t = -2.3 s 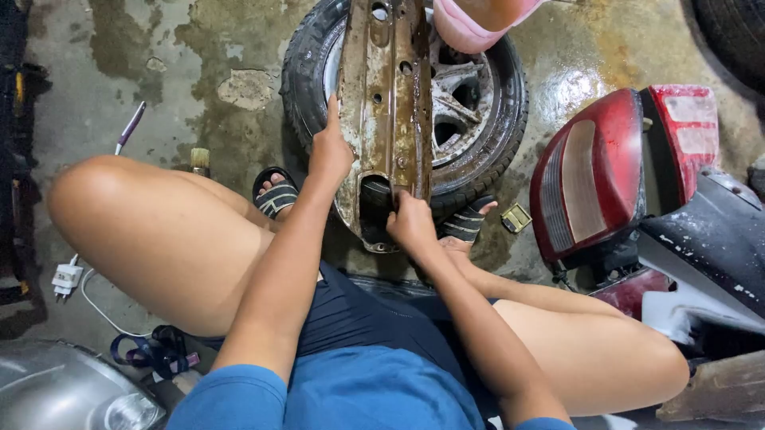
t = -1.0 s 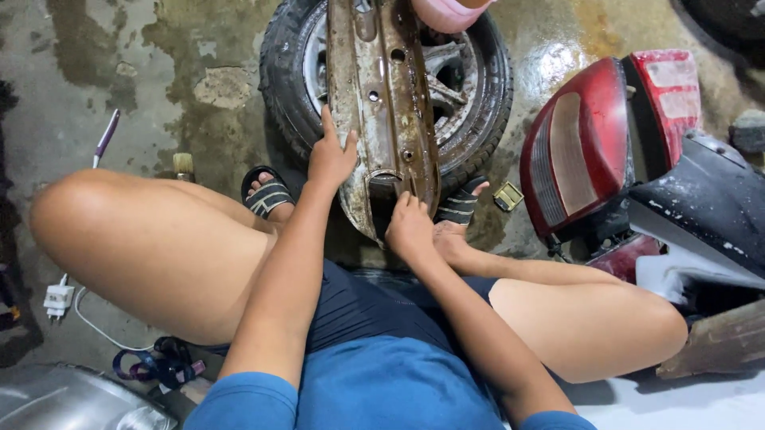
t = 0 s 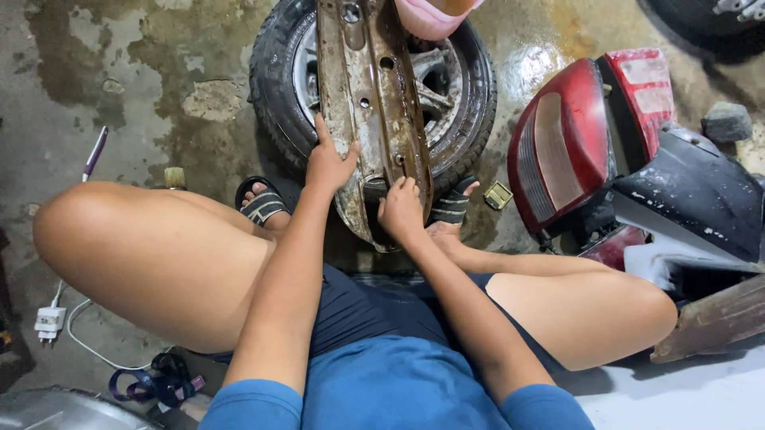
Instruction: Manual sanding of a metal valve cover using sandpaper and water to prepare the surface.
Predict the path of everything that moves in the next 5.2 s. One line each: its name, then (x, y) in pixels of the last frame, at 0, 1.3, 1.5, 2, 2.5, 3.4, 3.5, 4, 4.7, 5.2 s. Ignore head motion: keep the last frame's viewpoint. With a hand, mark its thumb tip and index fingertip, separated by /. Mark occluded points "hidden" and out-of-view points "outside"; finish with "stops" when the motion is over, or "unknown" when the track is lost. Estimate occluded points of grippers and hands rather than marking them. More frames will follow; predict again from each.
rusty metal valve cover: (372, 107) (373, 116) (371, 111) (370, 111) (348, 89) (327, 64) (323, 62) (325, 75) (336, 82) (336, 78)
small folded brown sandpaper: (396, 178) (393, 180) (398, 195) (397, 189) (381, 165) (372, 118) (371, 112) (364, 78) (392, 160) (392, 152)
left hand: (351, 140)/(315, 116) (359, 154)/(318, 125) (360, 150)/(316, 121) (327, 146)/(318, 122) (307, 122)/(299, 100) (367, 154)/(371, 143) (369, 152)/(369, 137) (386, 169)/(380, 159) (364, 143)/(358, 123) (352, 141)/(341, 113)
right hand: (382, 203)/(404, 180) (373, 209)/(404, 183) (378, 223)/(406, 199) (374, 216)/(404, 193) (366, 185)/(390, 168) outside outside (365, 56)/(371, 87) (382, 181)/(390, 158) (373, 172)/(399, 153)

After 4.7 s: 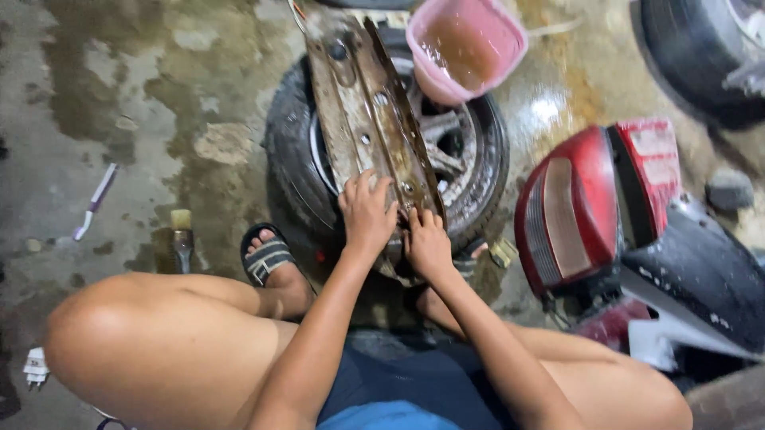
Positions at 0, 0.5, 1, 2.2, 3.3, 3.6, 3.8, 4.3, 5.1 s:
rusty metal valve cover: (371, 141) (373, 140) (372, 134) (375, 138) (372, 152) (388, 145) (392, 141) (393, 139) (383, 144)
small folded brown sandpaper: (416, 213) (417, 204) (418, 195) hidden hidden (429, 227) (419, 211) (429, 221) (425, 234)
left hand: (394, 202)/(390, 182) (383, 200)/(375, 174) (358, 187)/(326, 152) (342, 177)/(327, 146) (336, 179)/(322, 150) (425, 217)/(436, 204) (433, 240)/(433, 218) (448, 259)/(432, 232) (460, 288)/(430, 242)
right hand: (406, 234)/(414, 211) (396, 221)/(421, 203) (394, 215)/(424, 196) (382, 228)/(420, 212) (378, 242)/(418, 220) (428, 233)/(430, 232) (451, 227)/(454, 223) (438, 221)/(440, 216) (435, 217)/(431, 227)

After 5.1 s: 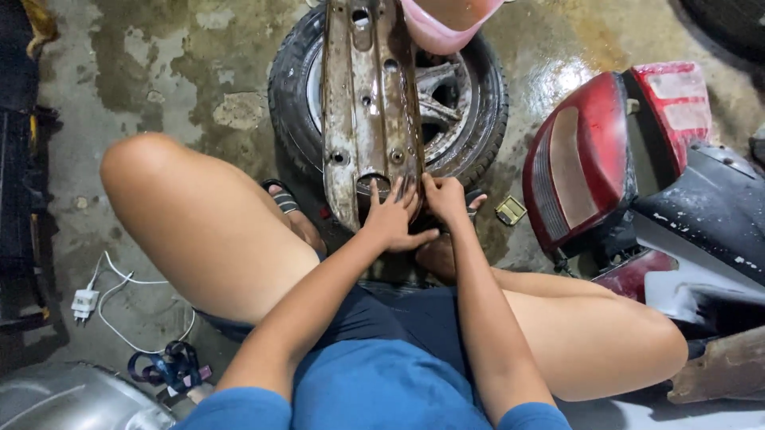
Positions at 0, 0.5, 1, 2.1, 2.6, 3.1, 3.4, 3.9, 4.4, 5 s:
small folded brown sandpaper: (405, 184) (412, 184) (417, 173) (416, 184) (410, 174) (407, 193) (402, 181) (402, 172) (402, 186) (403, 172)
left hand: (438, 236)/(416, 197) (443, 235)/(421, 196) (445, 222)/(423, 185) (445, 227)/(421, 197) (444, 223)/(420, 184) (441, 249)/(413, 206) (439, 227)/(409, 195) (435, 217)/(406, 184) (437, 226)/(407, 194) (431, 212)/(404, 184)
right hand: (427, 177)/(425, 189) (430, 175)/(430, 182) (432, 172)/(432, 180) (437, 162)/(437, 170) (431, 171)/(433, 185) (431, 173)/(430, 181) (428, 175)/(428, 182) (432, 173)/(431, 181) (430, 165)/(429, 173) (428, 178)/(427, 185)

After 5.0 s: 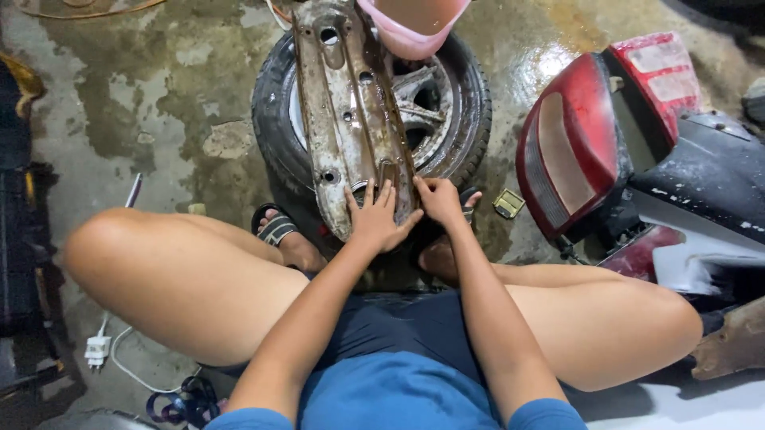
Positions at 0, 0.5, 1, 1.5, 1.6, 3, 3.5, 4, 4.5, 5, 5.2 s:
rusty metal valve cover: (354, 119) (349, 118) (351, 119) (351, 127) (348, 130) (357, 105) (353, 105) (356, 102) stops
small folded brown sandpaper: (388, 177) (386, 188) (393, 201) (390, 183) (387, 186) (401, 176) (404, 170) (404, 160) (393, 148) (396, 151) (397, 168)
left hand: (420, 212)/(393, 189) (430, 233)/(394, 201) (424, 267)/(396, 217) (424, 236)/(396, 195) (425, 243)/(397, 198) (442, 236)/(414, 189) (440, 217)/(412, 182) (438, 209)/(411, 176) (431, 195)/(402, 160) (438, 201)/(406, 163) (437, 216)/(408, 181)
right hand: (416, 180)/(417, 187) (412, 179)/(411, 185) (412, 177)/(412, 182) (414, 185)/(414, 188) (414, 184)/(414, 187) (421, 166)/(419, 171) (417, 166)/(417, 174) (418, 165)/(418, 174) (419, 166)/(419, 175) (410, 168)/(414, 176) (413, 162)/(415, 171)

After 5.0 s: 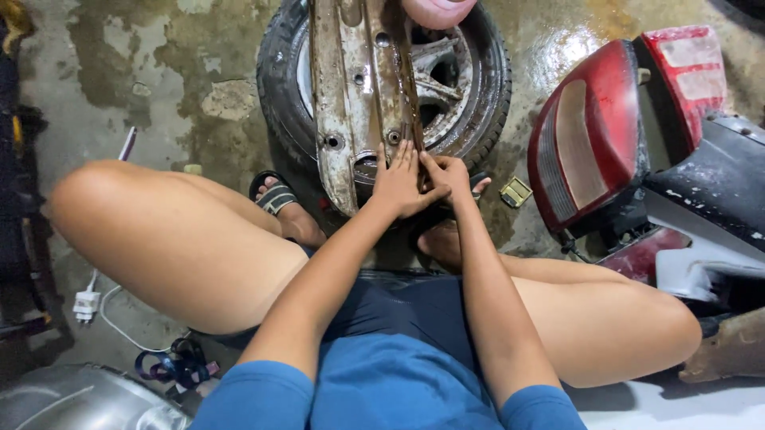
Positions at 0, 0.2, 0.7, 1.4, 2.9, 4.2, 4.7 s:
small folded brown sandpaper: (408, 139) (407, 157) (410, 151) (414, 155) (412, 165) stops
left hand: (446, 193)/(416, 153) (443, 208)/(416, 171) (443, 197)/(417, 163) (445, 211)/(419, 170) (445, 209)/(420, 177) (436, 219)/(411, 185) (442, 219)/(415, 182)

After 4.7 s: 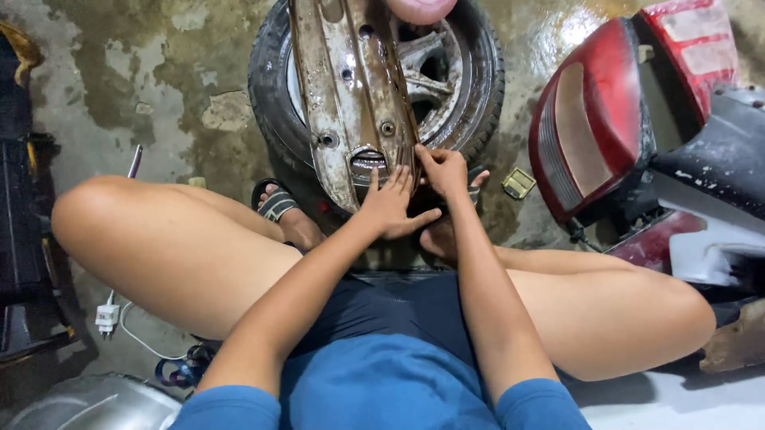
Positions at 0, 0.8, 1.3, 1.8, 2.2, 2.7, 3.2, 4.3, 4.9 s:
small folded brown sandpaper: (403, 162) (403, 131) (404, 160) (408, 162) (409, 177) (416, 169) (417, 191) (402, 188) (398, 185)
left hand: (438, 214)/(411, 178) (433, 179)/(411, 143) (439, 217)/(412, 178) (440, 220)/(416, 182) (429, 218)/(408, 200) (408, 184)/(401, 186) (416, 208)/(407, 206) (402, 205)/(402, 206) (387, 212)/(403, 191)

